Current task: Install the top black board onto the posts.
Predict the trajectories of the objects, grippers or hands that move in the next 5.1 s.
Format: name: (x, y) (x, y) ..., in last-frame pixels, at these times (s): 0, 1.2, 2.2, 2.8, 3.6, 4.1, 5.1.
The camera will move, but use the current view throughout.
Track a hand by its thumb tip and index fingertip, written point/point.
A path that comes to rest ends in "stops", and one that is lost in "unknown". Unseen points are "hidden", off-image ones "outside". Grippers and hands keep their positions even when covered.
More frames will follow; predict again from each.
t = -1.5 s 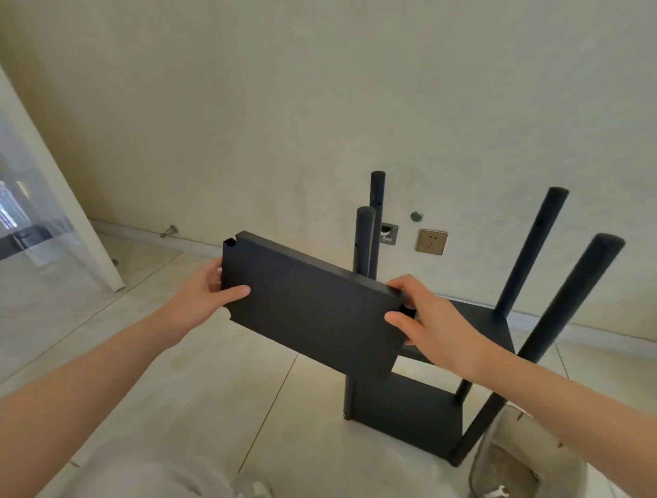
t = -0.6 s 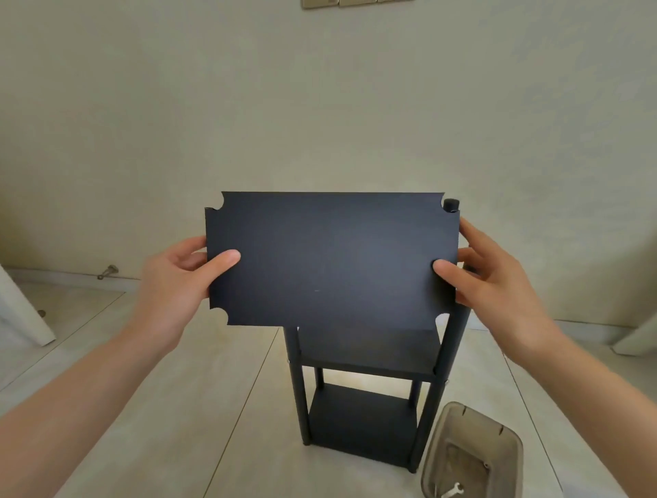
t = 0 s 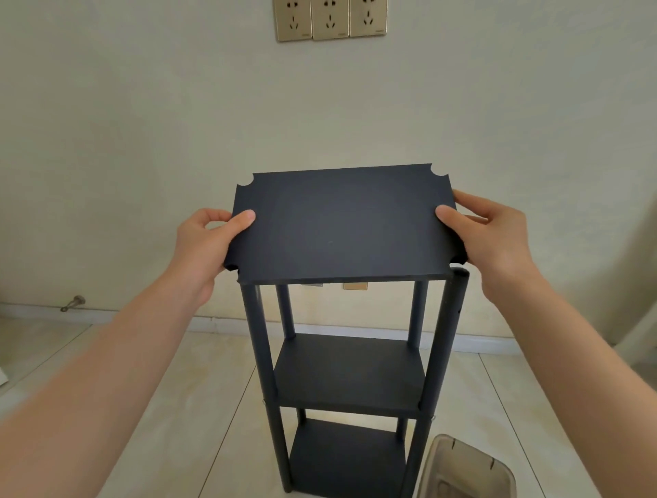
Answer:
black board with notched corners: (345, 224) (351, 255) (351, 257) (350, 269) (348, 279) (347, 280) (342, 282)
left hand: (249, 210)/(235, 216) (263, 249)/(272, 242) (264, 252)/(269, 250) (264, 266)/(269, 263) (274, 266)/(282, 273) (276, 280)/(281, 282) (239, 278)/(251, 278)
right hand: (441, 208)/(444, 185) (435, 246)/(434, 246) (436, 246)/(435, 250) (432, 257)/(430, 259) (433, 268)/(430, 268) (435, 276)/(431, 278) (431, 282)/(432, 279)

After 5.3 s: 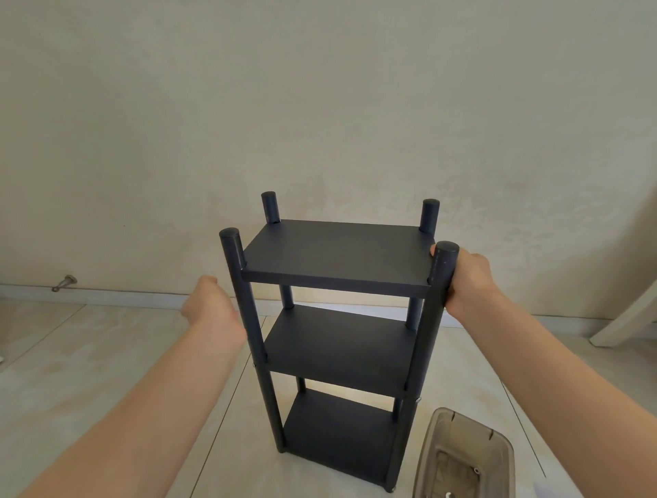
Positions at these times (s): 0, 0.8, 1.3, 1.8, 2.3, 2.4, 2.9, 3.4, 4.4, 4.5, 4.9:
black board with notched corners: (342, 255) (325, 253) (313, 259) (313, 253) (310, 251) (309, 252) (307, 255) (306, 255) (311, 260) stops
black four-post shelf frame: (341, 349) (328, 351) (318, 355) (321, 354) (326, 357) stops
translucent gray plastic bin: (464, 459) (464, 459) (464, 459) (464, 459) (464, 459) (464, 459) (464, 459) (464, 459) (463, 474) (461, 475) (422, 484)
left hand: (216, 279)/(217, 284) (296, 261)/(292, 253) (273, 262)/(274, 251) (304, 270)/(306, 263) (324, 276)/(327, 263) (323, 278)/(327, 265) (320, 283)/(323, 268) (319, 280)/(323, 264) (317, 284)/(320, 278) (317, 283)/(317, 279) (319, 282)/(315, 277)
right hand: (436, 261)/(437, 255) (405, 266)/(402, 263) (392, 271)/(385, 282) (384, 268)/(374, 273) (380, 259)/(380, 272) (382, 262)/(383, 275) (387, 275)/(378, 285) (392, 274)/(385, 286) (408, 468)/(434, 460) (411, 477)/(429, 467) outside/(386, 487)

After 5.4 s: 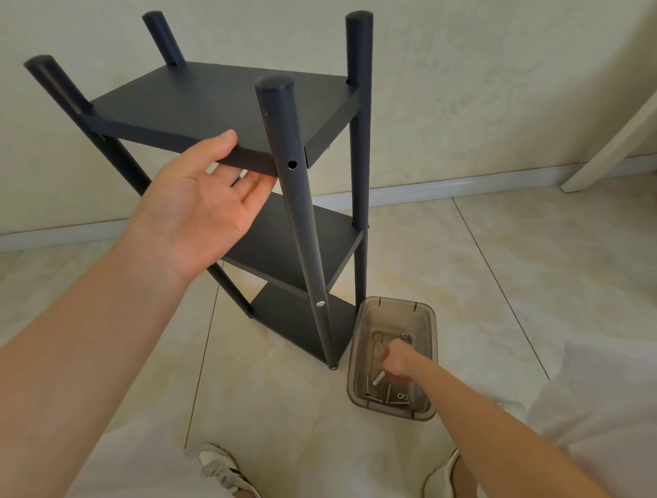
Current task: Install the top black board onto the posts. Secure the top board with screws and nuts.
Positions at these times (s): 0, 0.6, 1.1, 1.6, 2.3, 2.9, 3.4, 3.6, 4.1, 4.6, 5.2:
black board with notched corners: (224, 111) (231, 113) (232, 114) (230, 115) (206, 100) stops
silver screw: hidden hidden hidden hidden hidden (300, 174) (296, 167) (295, 169) (292, 167) stops
left hand: (240, 140)/(238, 141) (236, 141)/(234, 142) (239, 143)/(238, 141) (242, 142)/(237, 142) (240, 133)/(252, 128) (243, 130)/(246, 127) (245, 133)/(247, 133) (246, 132)/(248, 132) (240, 130)/(251, 130) (236, 122)/(246, 122) (234, 125)/(249, 124)
right hand: (388, 365)/(387, 366) (370, 391)/(362, 388) (379, 399)/(375, 394) (379, 378)/(374, 368) (341, 290)/(344, 301) (318, 194)/(307, 186) (309, 188)/(301, 180) (304, 194)/(295, 181) (291, 178)/(295, 171) (283, 170)/(289, 166) (277, 163)/(306, 137)

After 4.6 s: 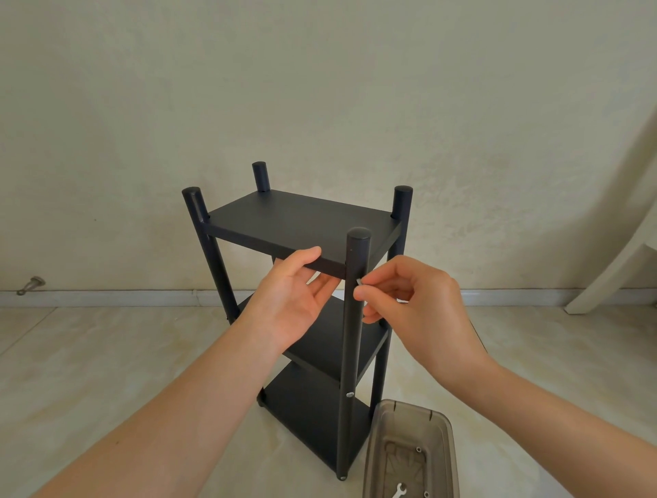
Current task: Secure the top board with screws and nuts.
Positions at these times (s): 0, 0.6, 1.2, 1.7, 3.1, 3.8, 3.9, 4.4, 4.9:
left hand: (323, 250)/(318, 242) (322, 251)/(320, 244) (325, 252)/(319, 244) (323, 249)/(316, 240) (321, 250)/(314, 242) (321, 251)/(313, 246) (322, 251)/(314, 247) (317, 252)/(309, 249) (313, 256)/(307, 256)
right hand: (355, 286)/(362, 285) (351, 281)/(372, 266) (356, 283)/(351, 245) (354, 283)/(353, 244) (346, 280)/(365, 247) (361, 289)/(364, 252) (374, 289)/(373, 255) (412, 398)/(405, 397) (408, 485)/(411, 486)

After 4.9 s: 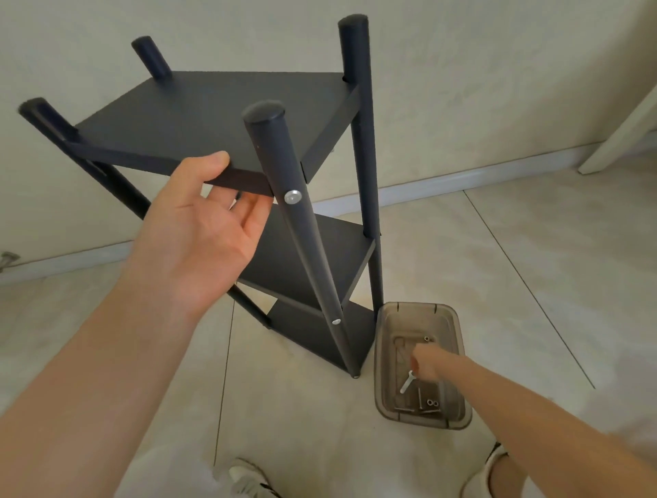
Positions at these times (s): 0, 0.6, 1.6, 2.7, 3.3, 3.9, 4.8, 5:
black board with notched corners: (221, 123) (229, 124) (224, 117) (212, 117) (212, 107) (205, 100) (64, 97) outside
black four-post shelf frame: (296, 259) (296, 259) (296, 259) (296, 259) (296, 259) (296, 259) (242, 243) (200, 235)
left hand: (232, 157)/(226, 159) (237, 153)/(237, 150) (247, 153)/(240, 155) (250, 152)/(245, 141) (174, 118)/(149, 126) (320, 190)/(303, 122) (199, 120)/(192, 98) (114, 91)/(113, 92)
right hand: (416, 373)/(419, 372) (431, 390)/(420, 381) (391, 334)/(397, 342) (316, 100)/(297, 120) (298, 110)/(291, 114) (299, 113)/(293, 117) (176, 85)/(136, 95) (91, 77)/(91, 82)

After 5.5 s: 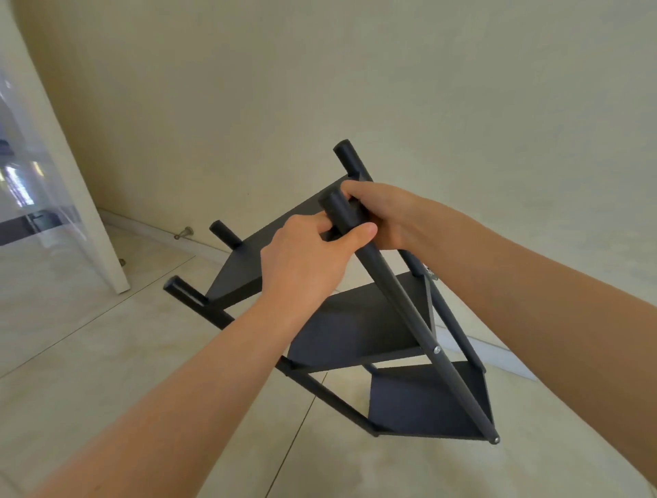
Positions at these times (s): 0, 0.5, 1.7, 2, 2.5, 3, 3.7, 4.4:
black board with notched corners: (282, 241) (282, 340) (297, 412) (297, 415) (296, 411) (293, 414) stops
black four-post shelf frame: (361, 324) (370, 399) (386, 417) (387, 416) (386, 418) stops
left hand: (372, 219)/(344, 253) (318, 327)/(297, 362) (301, 425)/(296, 407) (302, 444)/(287, 397) (298, 448)/(290, 401) (297, 459)/(292, 389) (300, 459)/(299, 399) (300, 460)/(303, 387)
right hand: (335, 207)/(339, 206) (296, 305)/(302, 306) (286, 388)/(294, 393) (280, 391)/(297, 404) (307, 360)/(310, 346) (299, 366)/(306, 358) stops

